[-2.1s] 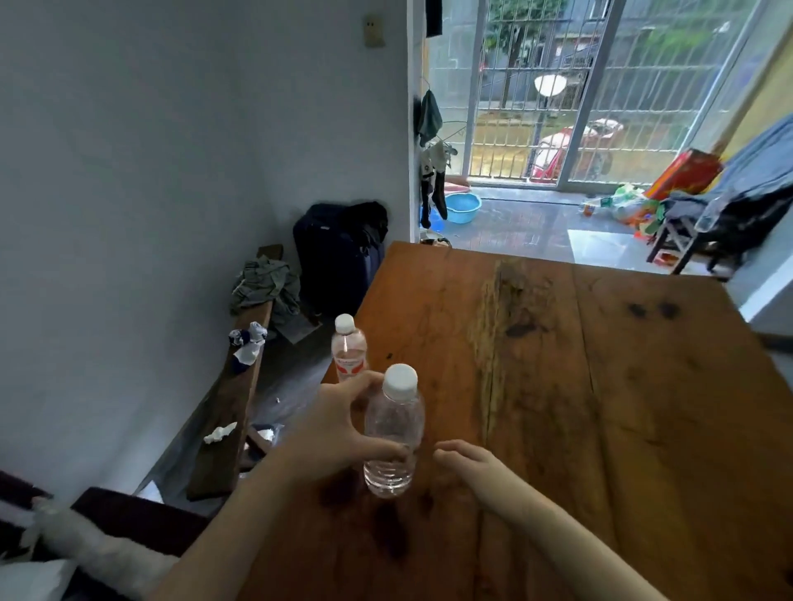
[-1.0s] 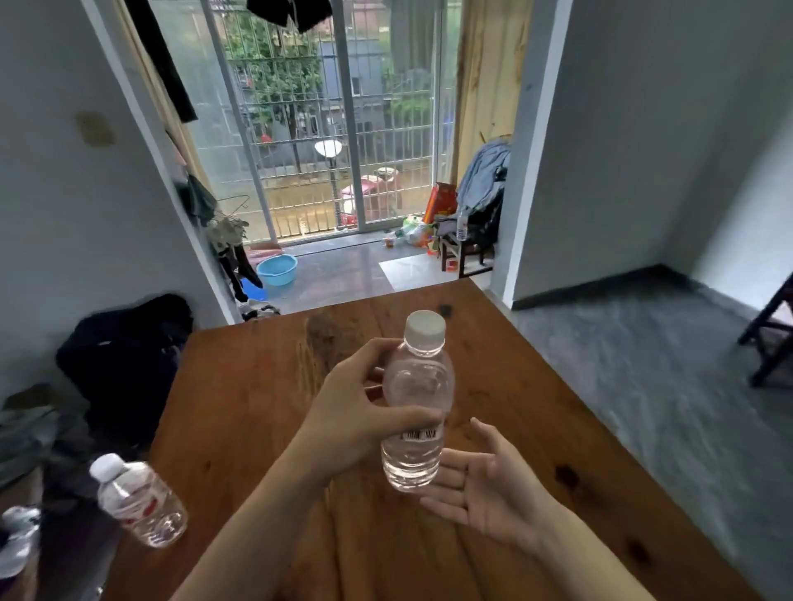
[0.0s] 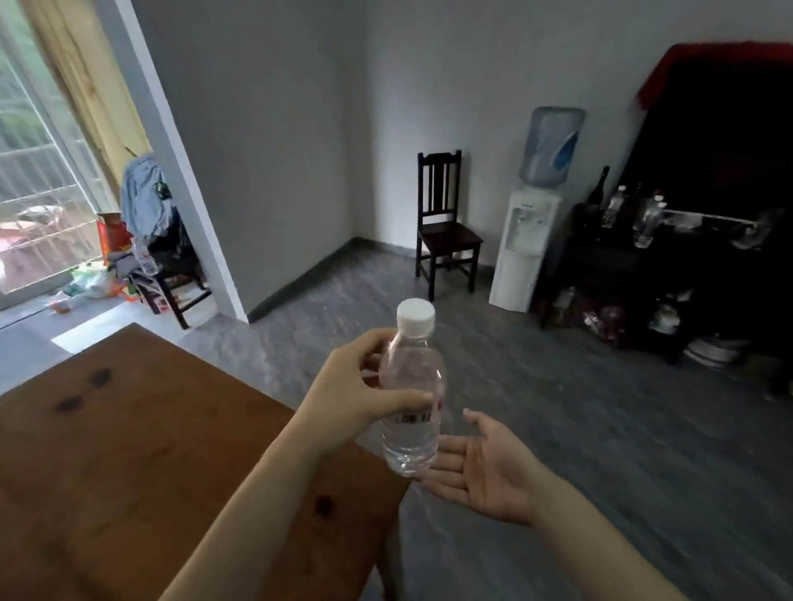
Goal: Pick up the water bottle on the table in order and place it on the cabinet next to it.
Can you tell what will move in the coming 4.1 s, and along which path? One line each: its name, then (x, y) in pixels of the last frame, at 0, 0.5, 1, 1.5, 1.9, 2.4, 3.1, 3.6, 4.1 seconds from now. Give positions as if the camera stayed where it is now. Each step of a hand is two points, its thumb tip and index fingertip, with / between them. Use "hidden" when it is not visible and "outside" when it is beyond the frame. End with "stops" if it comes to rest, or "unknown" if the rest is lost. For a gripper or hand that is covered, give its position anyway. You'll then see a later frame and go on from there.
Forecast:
clear water bottle with white cap: (413, 390) (542, 325) (569, 243) (584, 210) (610, 182) (599, 166) (583, 150) (598, 151) (592, 172)
left hand: (432, 404)/(416, 346) (553, 338)/(548, 299) (582, 255)/(577, 228) (593, 218)/(590, 199) (617, 189)/(613, 174) (605, 171)/(601, 160) (589, 155)/(586, 144) (600, 156)/(599, 147) (596, 173)/(595, 167)
right hand: (461, 412)/(418, 451) (557, 369)/(518, 395) (579, 285)/(547, 308) (593, 253)/(568, 270) (612, 219)/(590, 232) (601, 200)/(584, 211) (587, 178)/(574, 186) (601, 178)/(589, 184) (601, 197)/(585, 201)

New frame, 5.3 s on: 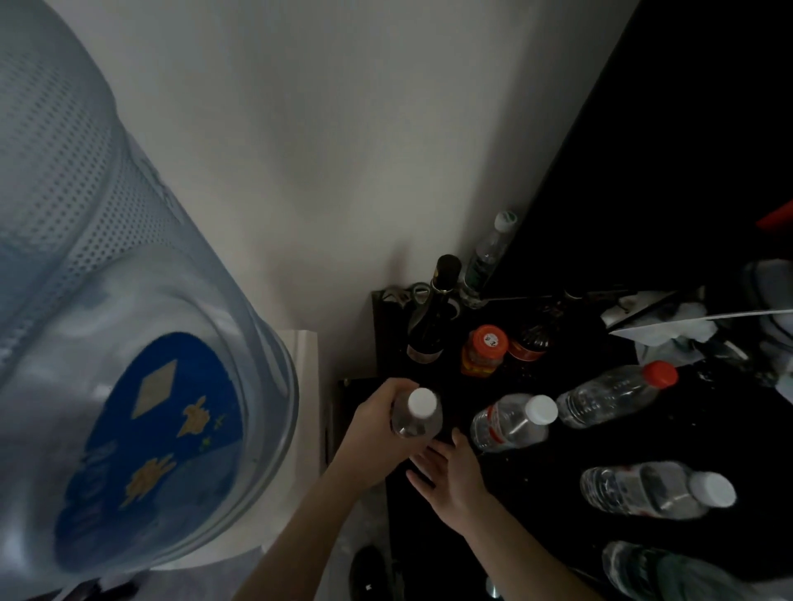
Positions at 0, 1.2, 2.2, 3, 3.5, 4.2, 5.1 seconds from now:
clear water bottle with white cap: (416, 415) outside hidden hidden hidden hidden hidden
left hand: (437, 433)/(420, 391) outside unknown
right hand: (450, 431)/(422, 442) outside/(363, 566) unknown

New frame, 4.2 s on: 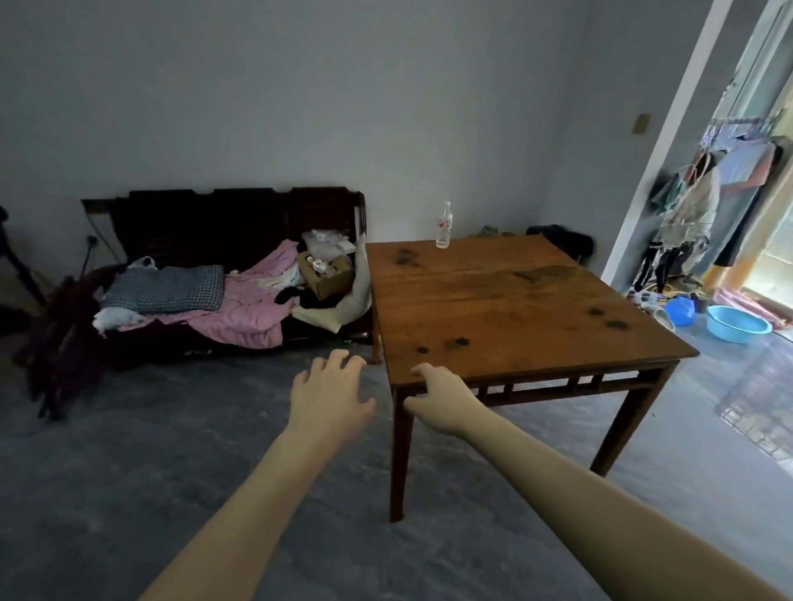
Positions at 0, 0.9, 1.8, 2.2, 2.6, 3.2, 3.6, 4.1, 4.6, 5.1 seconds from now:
clear water bottle with red label: (444, 226) (444, 226) (444, 226) (444, 226) (444, 226) (444, 226) (444, 226) (447, 227) (447, 199) (442, 185)
left hand: (377, 396)/(365, 360) (306, 276)/(303, 260) (319, 219)/(317, 211) (325, 204)/(325, 200) (353, 200)/(357, 196) (408, 205)/(414, 202) (428, 217)/(436, 215) (441, 225)/(452, 220) (441, 196)/(455, 190) (434, 181)/(451, 174)
right hand: (404, 399)/(413, 369) (321, 283)/(332, 271) (337, 223)/(344, 218) (350, 204)/(355, 202) (369, 198)/(376, 197) (424, 211)/(425, 215) (435, 224)/(439, 228) (440, 225)/(445, 231) (446, 221)/(443, 224) (441, 208)/(438, 212)

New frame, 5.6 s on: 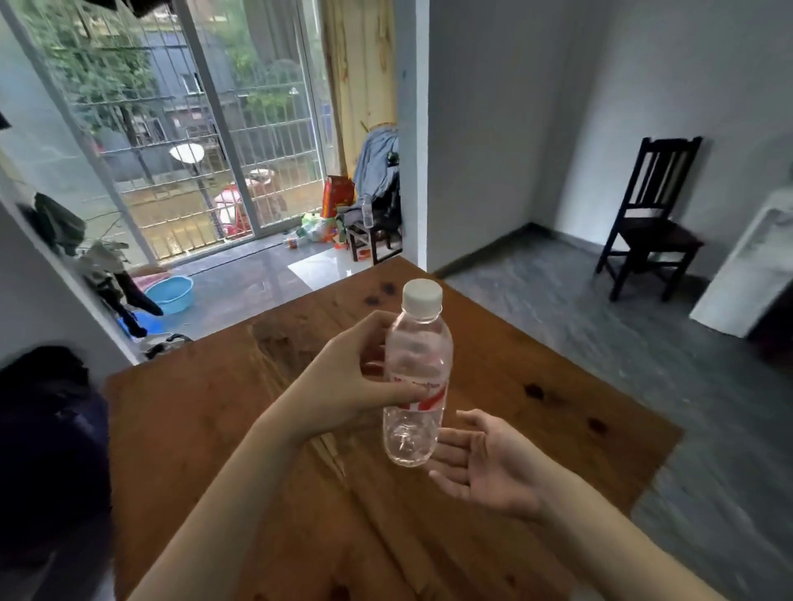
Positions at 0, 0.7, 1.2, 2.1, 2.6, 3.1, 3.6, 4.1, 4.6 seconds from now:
clear water bottle with red label: (416, 375) outside outside outside outside outside outside outside outside
left hand: (424, 394)/(417, 326) outside outside outside outside outside outside outside outside
right hand: (454, 420)/(429, 443) outside outside outside outside outside outside outside outside

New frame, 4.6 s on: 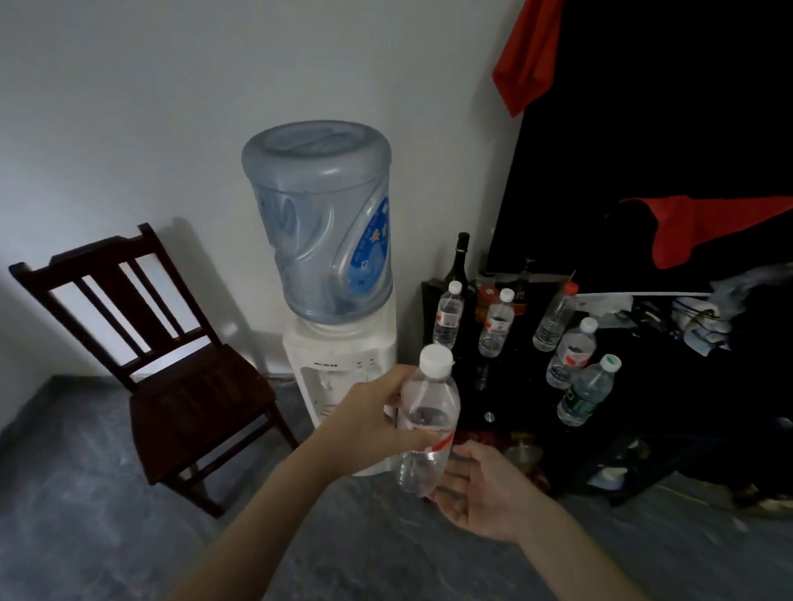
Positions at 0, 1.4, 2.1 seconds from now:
clear water bottle with red label: (428, 421) (450, 342) (453, 343)
left hand: (436, 434)/(432, 378) (456, 352)/(449, 332) (458, 354)/(453, 332)
right hand: (445, 451)/(423, 466) (463, 369)/(453, 376) (461, 361)/(455, 363)

